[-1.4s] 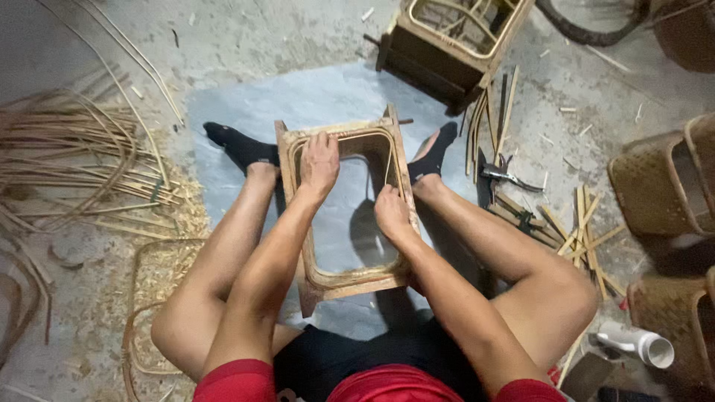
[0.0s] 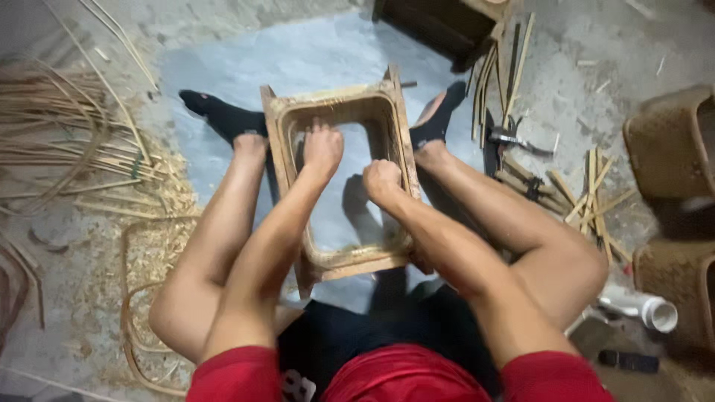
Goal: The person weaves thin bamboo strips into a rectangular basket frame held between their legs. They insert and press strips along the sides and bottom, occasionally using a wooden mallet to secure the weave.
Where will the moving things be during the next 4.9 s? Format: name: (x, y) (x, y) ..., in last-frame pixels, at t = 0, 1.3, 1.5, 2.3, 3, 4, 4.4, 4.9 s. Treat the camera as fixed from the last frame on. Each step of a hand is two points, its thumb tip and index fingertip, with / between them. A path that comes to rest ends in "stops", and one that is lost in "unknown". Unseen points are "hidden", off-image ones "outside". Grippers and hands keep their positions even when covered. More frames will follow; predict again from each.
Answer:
woven basket in wooden frame: (344, 184) (340, 183) (338, 181) (338, 165) (343, 176) (344, 189) (337, 173) (327, 135)
thin bamboo strip: (352, 130) (302, 159) (295, 159) (290, 141) (304, 152) (303, 171) (294, 159) (302, 151)
left hand: (336, 134)/(331, 132) (322, 187)/(307, 179) (318, 188)/(302, 177) (324, 206)/(320, 204) (325, 192)/(310, 174) (320, 209)/(308, 190) (316, 194)/(303, 174) (287, 181)/(275, 165)
right hand: (376, 176)/(376, 176) (321, 252)/(319, 252) (323, 254)/(319, 254) (295, 159)/(292, 153) (393, 151)/(397, 133) (333, 253)/(328, 254) (334, 250)/(327, 247) (302, 159)/(287, 163)

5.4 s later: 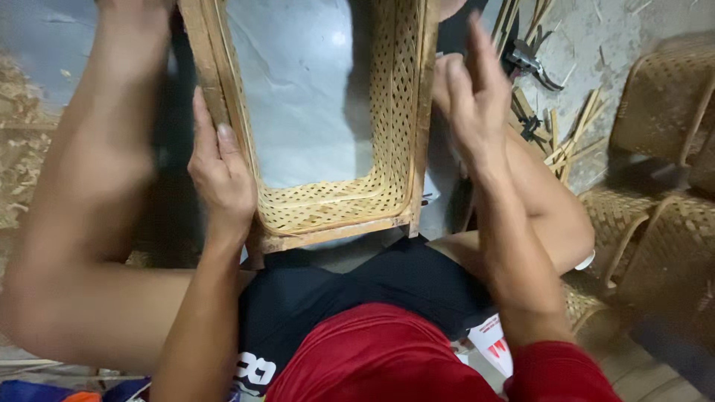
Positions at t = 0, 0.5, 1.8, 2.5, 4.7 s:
woven basket in wooden frame: (318, 117) (312, 102) (320, 117) (326, 116) (337, 117)
thin bamboo strip: (237, 80) (238, 103) hidden hidden hidden
left hand: (224, 127)/(198, 89) (237, 138)/(184, 100) (265, 209)/(216, 170) (235, 212)/(231, 180) outside
right hand: (444, 71)/(463, 24) (397, 149)/(422, 101) (401, 172)/(426, 116) (411, 172)/(426, 138) (394, 169)/(418, 139)

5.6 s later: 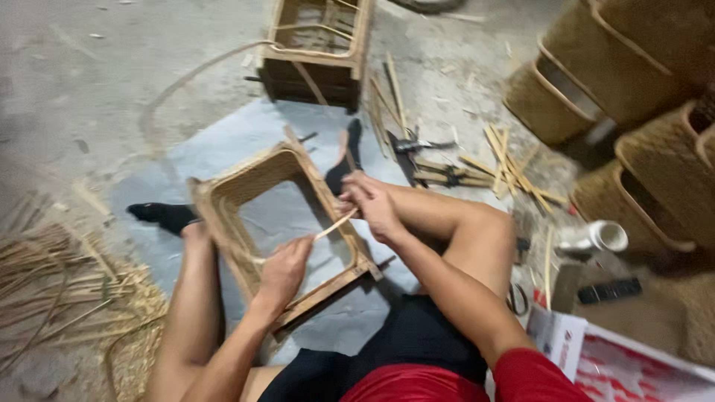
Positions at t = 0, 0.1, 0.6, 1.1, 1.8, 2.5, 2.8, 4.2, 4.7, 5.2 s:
bent bamboo rim strip: (156, 128) (158, 143) (210, 221) (223, 238) (234, 238) (260, 278) (232, 228) (231, 239) (250, 240) (209, 260)
wooden clamp with black band: (449, 175) (449, 175) (446, 170) (438, 171) (408, 153) (331, 296) hidden hidden (353, 318) (353, 318)
left hand: (307, 255)/(310, 238) (312, 251)/(315, 241) (310, 280)/(310, 264) (312, 282)/(315, 276) (314, 280)/(318, 276) (290, 251)/(292, 246) (288, 247)/(288, 241) (325, 270)/(337, 263) (376, 300)/(383, 292) (371, 286)/(381, 276)
right hand: (354, 188)/(347, 184) (358, 191)/(351, 188) (439, 181)/(438, 154) (437, 182)/(427, 167) (419, 155)/(424, 148) (334, 297)/(322, 277) (332, 264)/(322, 248) (337, 161)/(336, 147) (345, 170)/(343, 159) (296, 192)/(292, 180)

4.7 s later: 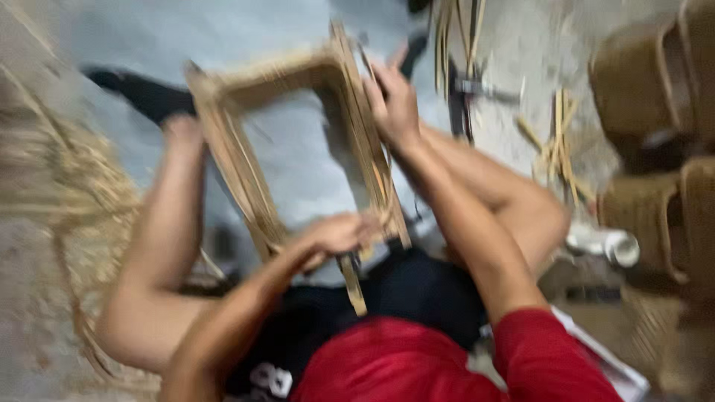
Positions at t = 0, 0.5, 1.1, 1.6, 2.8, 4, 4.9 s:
woven basket in wooden frame: (299, 156) (299, 156) (299, 156) (288, 146) (285, 134) (295, 154) (298, 158)
bent bamboo rim strip: (229, 151) (174, 170) (189, 166) (199, 159) (231, 149) (240, 159) (250, 156)
left hand: (367, 238)/(374, 229) (369, 230)/(380, 218) (363, 230)/(372, 228) (281, 128)/(283, 123) (250, 106)/(241, 106) (258, 171)/(252, 183) (269, 166)/(264, 177)
right hand: (370, 84)/(370, 68) (296, 97)/(292, 79) (317, 93)/(310, 76) (334, 93)/(331, 78) (325, 78)/(334, 37) (248, 101)/(264, 102) (249, 106)/(258, 102)

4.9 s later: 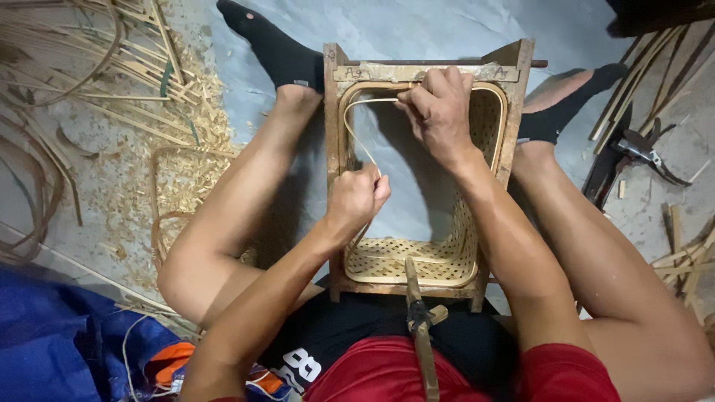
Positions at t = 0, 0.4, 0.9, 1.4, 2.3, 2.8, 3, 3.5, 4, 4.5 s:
woven basket in wooden frame: (419, 179) (422, 184) (422, 184) (422, 184) (413, 180) (402, 176) (403, 167) (410, 169) (402, 171) (409, 163)
bent bamboo rim strip: (371, 159) (371, 160) (373, 144) (369, 137) (370, 163) (364, 162) (363, 156) (368, 168) (362, 161) (362, 165)
left hand: (385, 176)/(374, 182) (385, 173)/(372, 181) (389, 157)/(377, 164) (385, 154)/(373, 161) (385, 178)/(312, 146) (381, 172)/(308, 137) (374, 172)/(306, 136) (382, 175)/(318, 141) (483, 192)/(475, 184) (471, 193)/(471, 188)
right hand: (396, 102)/(410, 103) (410, 106)/(410, 96) (367, 288)/(367, 268) (356, 279)/(361, 264) (358, 68)/(359, 42) (438, 125)/(466, 79) (471, 247)/(509, 219) (466, 263)/(502, 235) (480, 95)/(539, 46) (497, 75)/(542, 31)

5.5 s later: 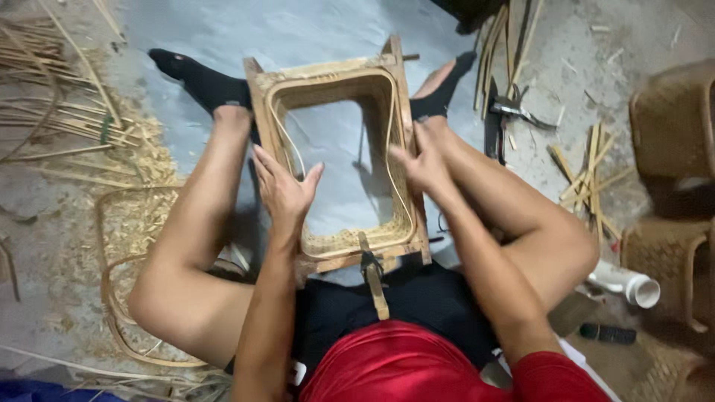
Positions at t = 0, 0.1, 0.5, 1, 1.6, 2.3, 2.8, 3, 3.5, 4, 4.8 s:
woven basket in wooden frame: (338, 165) (335, 154) (340, 153) (342, 152) (353, 168) (343, 178) (337, 163) (340, 150) (348, 152) (334, 150) (355, 156)
bent bamboo rim strip: (297, 159) (291, 147) (298, 149) (296, 142) (308, 156) (302, 156) (294, 148) (300, 146) (309, 143) (289, 137) (307, 126)
dark metal pliers: hidden hidden hidden hidden hidden hidden hidden hidden hidden (518, 238) (578, 233)
left hand: (311, 162)/(248, 141) (307, 160)/(249, 140) (308, 158)/(254, 137) (307, 153)/(254, 130) (320, 162)/(262, 133) (311, 164)/(259, 132) (304, 162)/(250, 131) (312, 157)/(255, 123) (316, 157)/(269, 126) (303, 157)/(256, 136) (316, 137)/(268, 102)
right hand: (392, 141)/(420, 110) (380, 163)/(420, 124) (385, 166)/(422, 124) (396, 155)/(420, 123) (384, 209)/(380, 203) (333, 240)/(337, 238) (403, 237)/(392, 233) (384, 232)/(382, 225) (539, 168)/(539, 166) (506, 254)/(517, 245) (546, 48)/(552, 28)

